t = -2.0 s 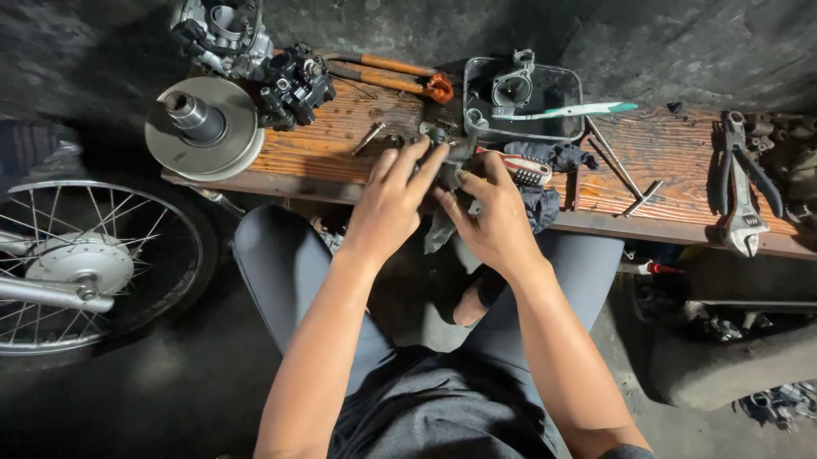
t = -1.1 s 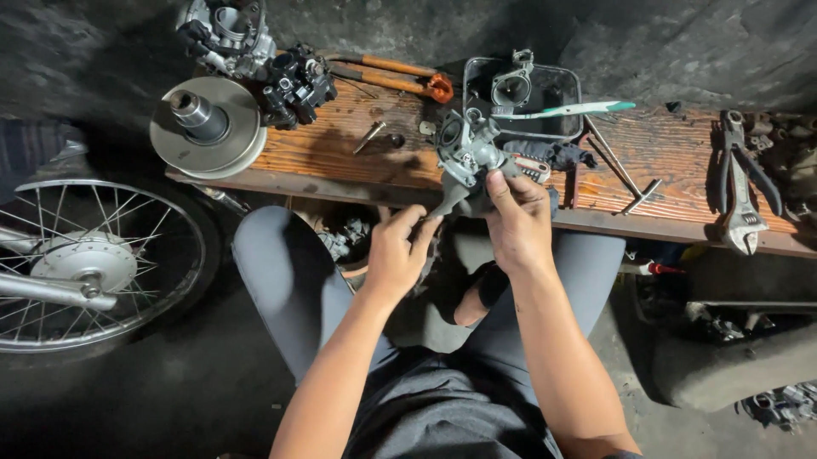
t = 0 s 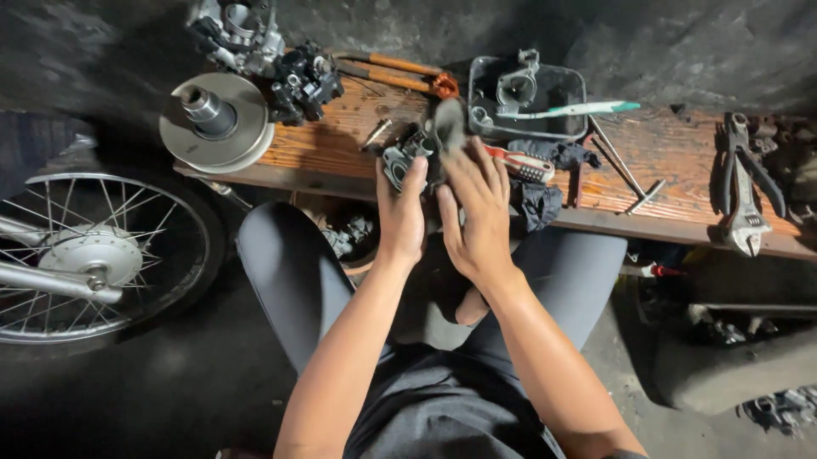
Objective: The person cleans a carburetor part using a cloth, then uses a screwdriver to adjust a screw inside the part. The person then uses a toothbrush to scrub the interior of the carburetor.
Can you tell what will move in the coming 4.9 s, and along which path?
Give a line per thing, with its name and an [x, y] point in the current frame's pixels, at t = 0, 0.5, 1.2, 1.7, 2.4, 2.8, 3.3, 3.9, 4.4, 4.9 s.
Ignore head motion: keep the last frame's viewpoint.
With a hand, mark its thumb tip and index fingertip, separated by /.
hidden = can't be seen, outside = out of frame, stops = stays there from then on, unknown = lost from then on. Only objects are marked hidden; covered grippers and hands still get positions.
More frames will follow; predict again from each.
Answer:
silver carburetor body: [414, 159] [423, 157] [424, 152] [426, 150] [425, 159] [418, 156] [421, 170] [441, 195] [434, 191] [427, 175]
grey cleaning cloth: [448, 134] [475, 156] [465, 171] [456, 174] [459, 195] [441, 169] [441, 165] [489, 155] [430, 187] [428, 169]
left hand: [433, 162]/[395, 146] [449, 161]/[416, 152] [414, 153]/[398, 122] [419, 156]/[395, 123] [423, 162]/[407, 125] [405, 158]/[410, 127] [445, 165]/[444, 151] [483, 231]/[448, 148] [461, 215]/[447, 157] [441, 189]/[428, 151]
right hand: [441, 188]/[439, 157] [457, 194]/[454, 180] [448, 190]/[451, 176] [440, 187]/[445, 180] [458, 177]/[448, 179] [462, 181]/[444, 161] [455, 183]/[454, 174] [514, 140]/[500, 136] [445, 183]/[448, 176] [442, 174]/[442, 167]

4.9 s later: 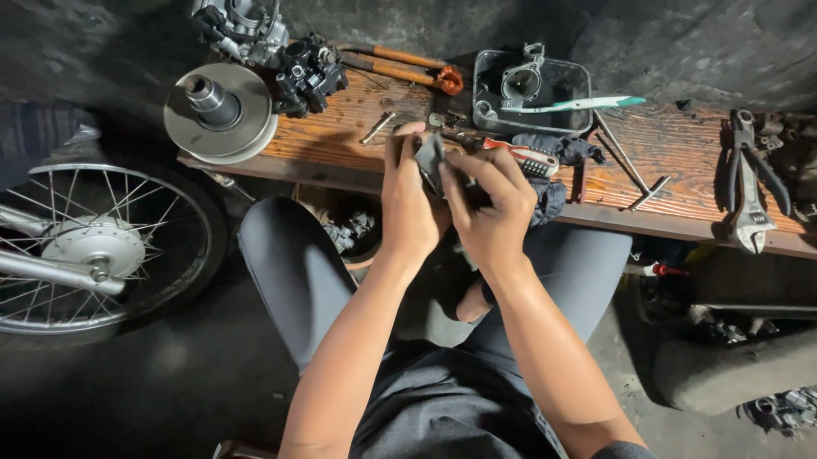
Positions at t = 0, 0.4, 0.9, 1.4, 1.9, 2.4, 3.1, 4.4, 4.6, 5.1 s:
silver carburetor body: [431, 166] [436, 167] [433, 165] [432, 160] [433, 149] [431, 151] [433, 154] [435, 163] [415, 162] [464, 189]
grey cleaning cloth: [433, 158] [463, 185] [464, 181] [462, 196] [465, 232] [482, 223] [476, 194] [457, 220] [477, 216] [476, 251]
left hand: [445, 181]/[432, 142] [463, 176]/[429, 146] [449, 175]/[422, 140] [443, 182]/[424, 141] [417, 161]/[439, 137] [441, 163]/[431, 124] [443, 169]/[432, 137] [454, 165]/[430, 140] [464, 168]/[416, 120] [489, 191]/[466, 139]
right hand: [446, 163]/[447, 156] [471, 172]/[474, 168] [473, 176]/[476, 170] [455, 180]/[449, 172] [446, 191]/[437, 167] [498, 170]/[485, 161] [452, 170]/[452, 159] [469, 165]/[469, 165] [498, 165]/[495, 161] [494, 178]/[464, 143]

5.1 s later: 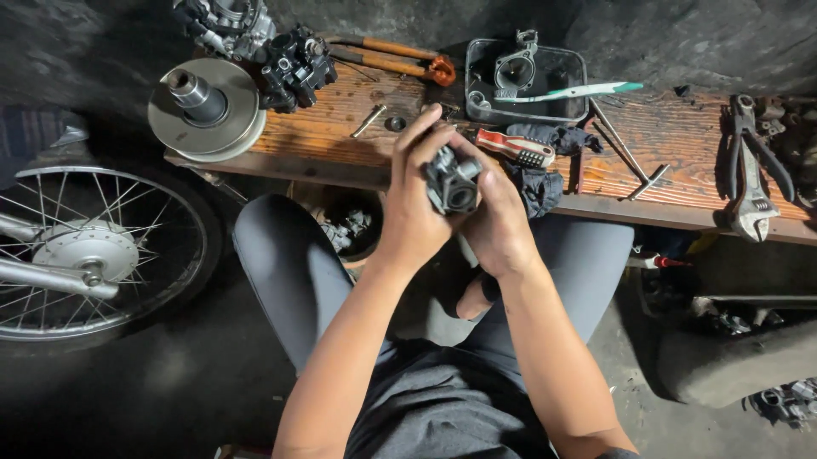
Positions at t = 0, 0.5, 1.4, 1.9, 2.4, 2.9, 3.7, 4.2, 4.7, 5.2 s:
silver carburetor body: [453, 181] [476, 169] [463, 147] [433, 130] [453, 138] [446, 144] [444, 129] [444, 138] [432, 138] [431, 134]
grey cleaning cloth: [467, 245] [430, 187] [426, 141] [398, 140] [412, 141] [410, 165] [434, 162] [400, 134] [407, 159] [386, 155]
left hand: [479, 183]/[452, 128] [454, 204]/[409, 121] [448, 164]/[428, 156] [409, 148]/[402, 153] [402, 160]/[415, 138] [424, 151]/[437, 159] [448, 152]/[451, 133] [392, 152]/[396, 135] [423, 169]/[416, 154] [406, 157]/[395, 155]
right hand: [483, 168]/[453, 135] [523, 149]/[481, 147] [496, 106]/[456, 121] [422, 137]/[434, 97] [473, 96]/[444, 104] [456, 90]/[442, 99] [468, 77]/[448, 96] [462, 86]/[447, 102] [454, 83]/[436, 98] [458, 86]/[440, 96]

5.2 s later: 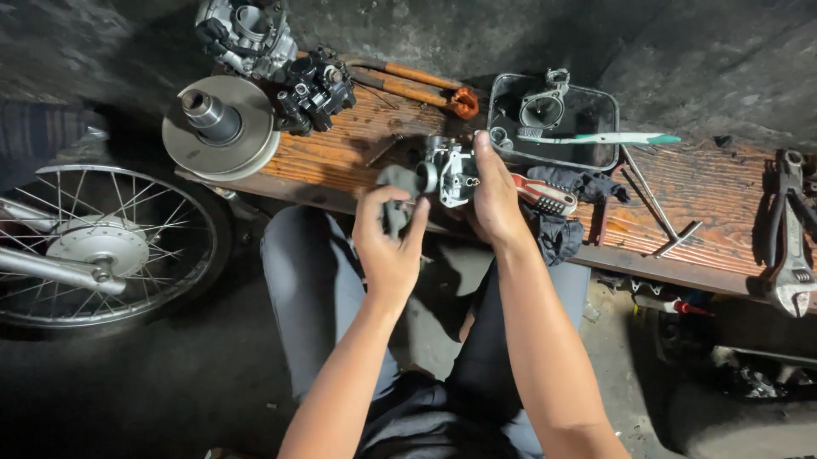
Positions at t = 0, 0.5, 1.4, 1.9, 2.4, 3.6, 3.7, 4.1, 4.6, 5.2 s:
silver carburetor body: [448, 172] [442, 164] [440, 156] [441, 155] [448, 163] [442, 141] stops
grey cleaning cloth: [397, 195] [430, 201] [428, 187] [437, 201] [446, 176] [431, 166] [403, 174] [437, 194] [438, 184] [438, 193]
left hand: [419, 198]/[407, 196] [436, 191]/[433, 182] [430, 195]/[432, 197] [437, 206]/[442, 195] [459, 183]/[457, 147] [448, 164]/[446, 151] [417, 161]/[412, 157] [444, 192]/[449, 172] [434, 182]/[437, 173] [445, 188]/[448, 174]
right hand: [480, 127]/[461, 132] [471, 133]/[464, 126] [484, 146]/[485, 132] [471, 144]/[474, 135] [471, 126]/[446, 118] [479, 144]/[471, 128] [470, 136]/[460, 117] [483, 150]/[481, 131] [480, 147]/[471, 129] [475, 143]/[485, 124]

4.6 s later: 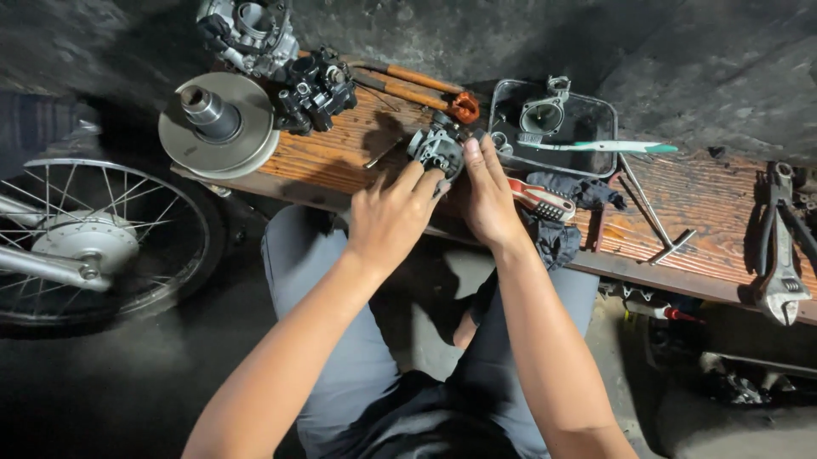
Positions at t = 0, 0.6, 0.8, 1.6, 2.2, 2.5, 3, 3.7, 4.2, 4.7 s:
silver carburetor body: [438, 150] [443, 151] [443, 155] [448, 157] [438, 168] [441, 184] [397, 184] [418, 203] [427, 210] [430, 196]
grey cleaning cloth: [439, 187] [440, 197] [434, 206] [442, 209] [391, 197] [403, 217] [429, 240] [453, 216] [489, 206] [469, 226]
left hand: [436, 185]/[439, 177] [447, 192]/[450, 178] [464, 195]/[467, 185] [450, 204]/[452, 191] [384, 188]/[374, 165] [412, 196]/[406, 184] [356, 180]/[396, 145] [406, 195]/[405, 169] [405, 194]/[422, 176] [451, 209]/[428, 156]
right hand: [481, 152]/[472, 134] [476, 148]/[486, 129] [481, 154]/[489, 138] [477, 152]/[465, 145] [428, 197]/[448, 192] [429, 219]/[472, 196] [416, 286]/[441, 212] [442, 237]/[446, 220] [510, 196]/[497, 192] [453, 199]/[458, 189]

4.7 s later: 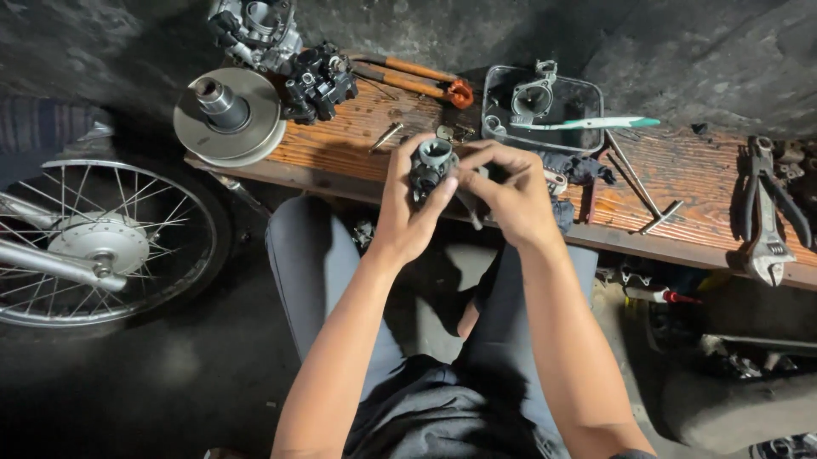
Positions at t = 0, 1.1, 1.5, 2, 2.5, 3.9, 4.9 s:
silver carburetor body: [433, 170] [416, 163] [431, 174] [422, 164] [423, 169] [406, 177] [437, 160]
grey cleaning cloth: [470, 198] [447, 189] [458, 188] [475, 170] [454, 199] [421, 168] [456, 150]
left hand: [453, 181]/[430, 133] [418, 168]/[414, 137] [434, 176]/[435, 148] [376, 137]/[413, 127] [438, 172]/[422, 146] [384, 153]/[400, 168] [433, 120]/[429, 143]
right hand: [454, 173]/[458, 163] [432, 183]/[432, 179] [476, 166]/[478, 163] [499, 162]/[500, 146] [443, 175]/[456, 168] [427, 175]/[421, 159] [449, 149]/[456, 147]

